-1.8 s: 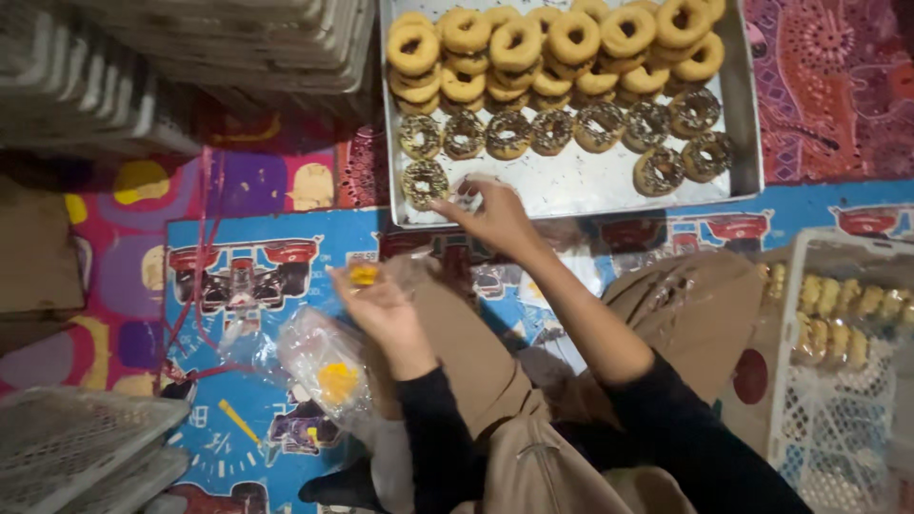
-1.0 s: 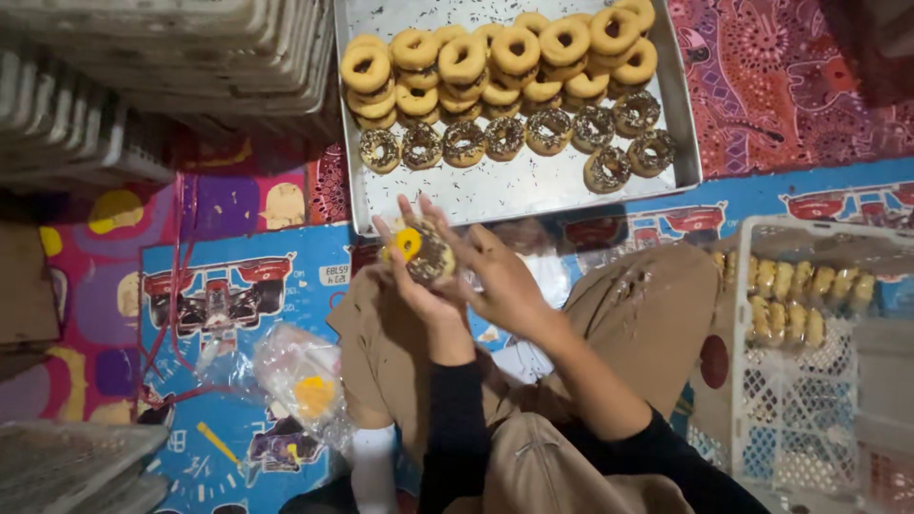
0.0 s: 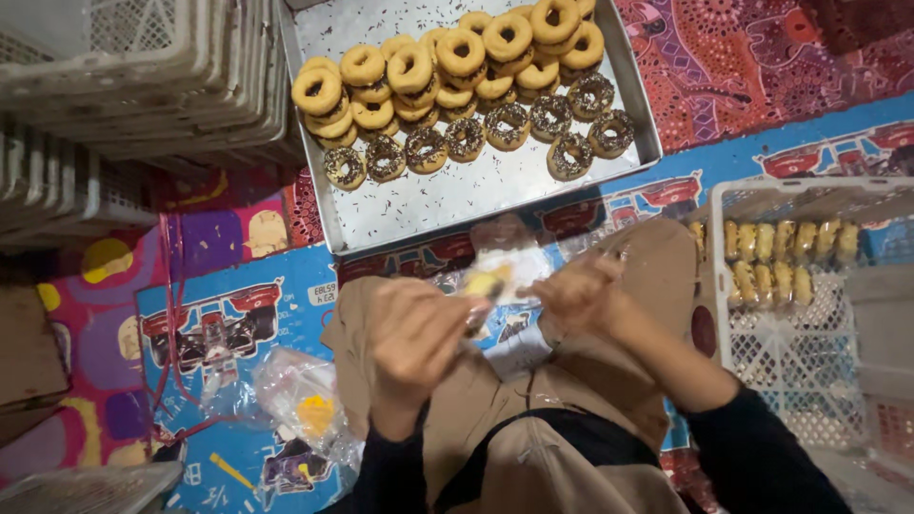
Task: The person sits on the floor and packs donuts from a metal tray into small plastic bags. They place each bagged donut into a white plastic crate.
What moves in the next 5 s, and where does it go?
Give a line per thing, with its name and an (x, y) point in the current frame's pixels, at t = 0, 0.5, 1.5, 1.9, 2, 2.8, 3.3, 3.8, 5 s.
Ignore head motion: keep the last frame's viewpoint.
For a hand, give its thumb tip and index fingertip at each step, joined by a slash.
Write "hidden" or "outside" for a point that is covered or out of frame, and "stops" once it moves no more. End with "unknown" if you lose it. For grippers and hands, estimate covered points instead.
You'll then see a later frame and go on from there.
chocolate sprinkle donut: (481, 293) (428, 306) (437, 259) (437, 259) (437, 259) (437, 259) (437, 259) (437, 259) hidden
chocolate sprinkle donut: (570, 156) (570, 156) (570, 156) (570, 156) (572, 147) (433, 235) (514, 282) (504, 323) (429, 301)
clear bag with yellow logo: (484, 287) (428, 302) (436, 263) (436, 263) (436, 263) (436, 263) (436, 263) (436, 263) hidden
clear bag with yellow logo: hidden hidden (544, 228) (406, 236) (402, 233) (414, 227) (512, 279) (504, 316) (428, 296)
left hand: (467, 311)/(461, 302) (404, 293)/(400, 301) (559, 278)/(558, 258) (386, 233)/(396, 225) (381, 235)/(390, 226) (423, 238)/(420, 200) (494, 280)/(486, 273) (492, 318)/(482, 304) (394, 260)/(394, 264)
right hand: (532, 267)/(528, 250) (449, 280)/(445, 286) (554, 282)/(547, 250) (547, 169)/(587, 172) (553, 158)/(599, 152) (460, 261)/(464, 222) (526, 272)/(513, 257) (510, 315)/(502, 288) (443, 261)/(444, 261)

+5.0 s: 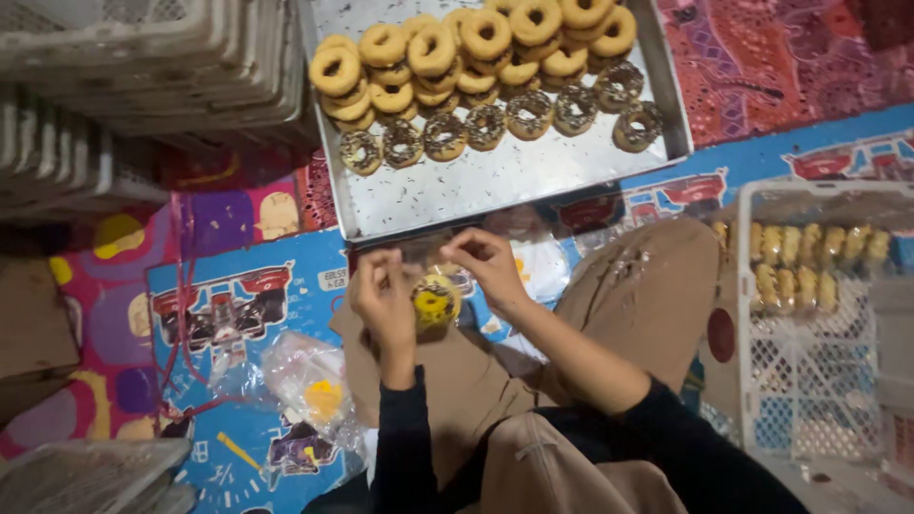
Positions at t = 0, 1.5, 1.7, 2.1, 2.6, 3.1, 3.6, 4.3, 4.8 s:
chocolate sprinkle donut: (434, 300) (447, 251) stops
chocolate sprinkle donut: (638, 126) (638, 126) (638, 126) (605, 131) (483, 240) (495, 252) (502, 227) (431, 272) (473, 260)
clear bag with yellow logo: (433, 294) (447, 252) stops
clear bag with yellow logo: hidden (505, 230) (439, 234) (429, 227) (424, 238) (425, 235) (425, 238) (403, 273) (464, 258)
left hand: (398, 258)/(398, 262) (476, 228)/(479, 208) (410, 220)/(419, 214) (389, 222)/(406, 205) (395, 228)/(402, 200) (395, 227)/(399, 205) (402, 237)/(397, 199) (401, 288)/(400, 212) (441, 273)/(426, 223)
right hand: (448, 258)/(449, 257) (525, 280)/(523, 232) (579, 160)/(615, 157) (603, 157)/(630, 138) (505, 261)/(513, 217) (508, 278)/(518, 230) (523, 259)/(536, 209) (456, 300)/(457, 246) (485, 281)/(483, 258)

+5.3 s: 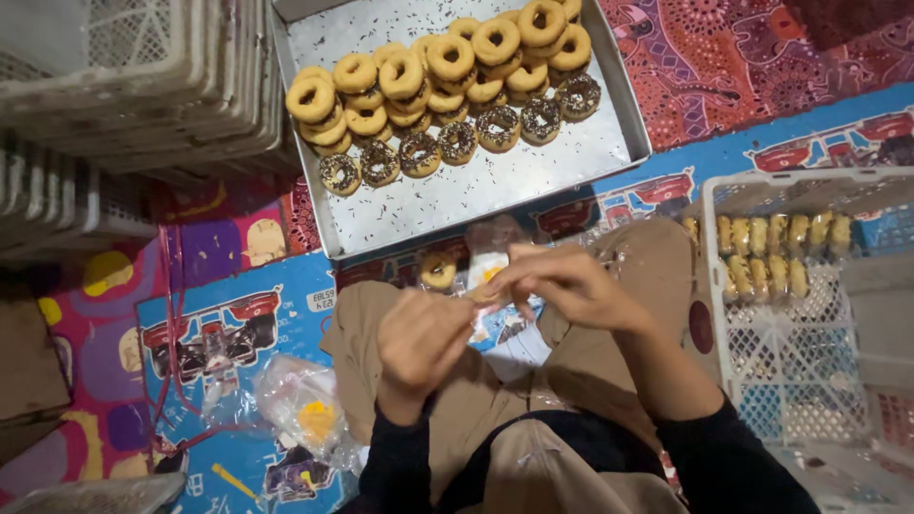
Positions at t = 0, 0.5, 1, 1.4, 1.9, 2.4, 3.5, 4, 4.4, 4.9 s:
chocolate sprinkle donut: hidden hidden hidden hidden hidden (444, 373) hidden (828, 282) stops
chocolate sprinkle donut: (438, 271) (438, 271) (438, 271) (438, 271) (437, 310) (436, 355) hidden (848, 282) stops
chocolate sprinkle donut: (493, 294) (446, 310) (409, 291) (436, 296) (433, 273) (428, 339) hidden (868, 283) stops
clear bag with yellow logo: hidden hidden hidden hidden hidden (444, 373) hidden (828, 282) stops
clear bag with yellow logo: (438, 273) (438, 273) (438, 273) (438, 273) (437, 311) (436, 355) hidden (848, 282) stops
clear bag with yellow logo: (488, 294) (447, 310) (410, 292) (437, 304) (434, 277) (429, 340) hidden (868, 283) stops
clear bag with yellow logo: hidden hidden hidden hidden hidden hidden hidden (500, 280) (507, 256) (436, 221)
left hand: (476, 315)/(470, 311) (426, 331)/(425, 321) (386, 294)/(380, 298) (419, 306)/(384, 303) (426, 266)/(411, 265) (464, 381)/(409, 327) (542, 328)/(539, 304) (500, 329)/(487, 309) (519, 264)/(514, 254) (406, 222)/(419, 217)
right hand: (507, 297)/(488, 287) (536, 256)/(527, 237) (432, 280)/(431, 283) (451, 307)/(455, 315) (430, 273)/(448, 257) (443, 391)/(422, 321) (840, 225)/(896, 236) (512, 265)/(515, 248) (530, 284)/(521, 276) (566, 167)/(575, 140)

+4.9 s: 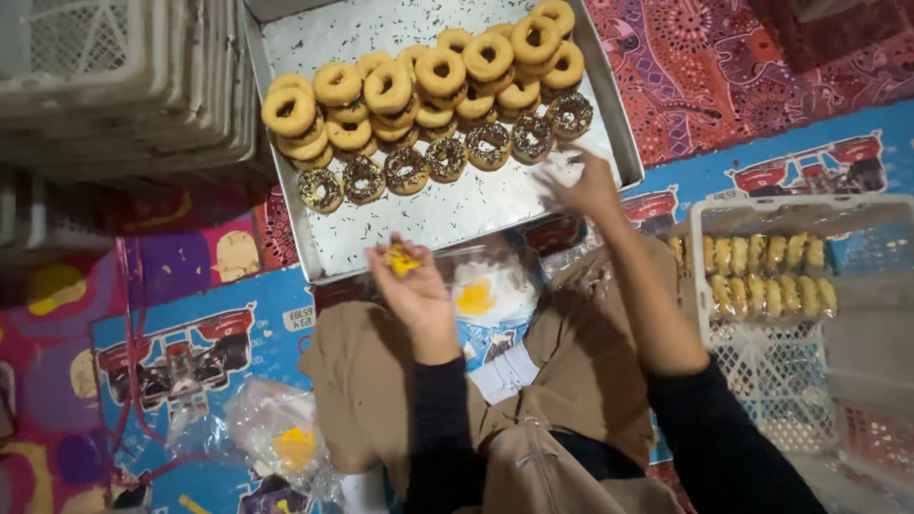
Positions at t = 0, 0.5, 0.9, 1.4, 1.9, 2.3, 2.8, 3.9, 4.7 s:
chocolate sprinkle donut: (568, 116) (523, 198) (430, 289) (516, 386) (472, 403) (430, 420) (401, 360) (404, 287) hidden
chocolate sprinkle donut: (531, 138) (531, 138) (531, 138) (531, 138) (531, 138) (531, 138) (531, 138) (531, 138) (532, 158)
clear bag with yellow logo: (403, 260) (388, 254) (416, 292) (516, 407) (485, 412) (424, 432) (400, 365) (404, 292) hidden
clear bag with yellow logo: hidden hidden hidden hidden hidden hidden hidden (512, 273) (384, 269)
left hand: (371, 250)/(385, 244) (357, 257)/(377, 237) (392, 286)/(389, 239) (473, 314)/(479, 309) (478, 380)/(473, 373) (397, 344)/(394, 329) (385, 363)/(380, 369) (545, 319)/(548, 300) (350, 265)/(367, 253)
right hand: (539, 188)/(548, 159) (531, 220)/(544, 187) (458, 314)/(454, 273) (509, 337)/(495, 321) (488, 375)/(493, 362) (516, 315)/(518, 291) (437, 348)/(437, 356) (517, 310)/(511, 277) (534, 180)/(552, 159)

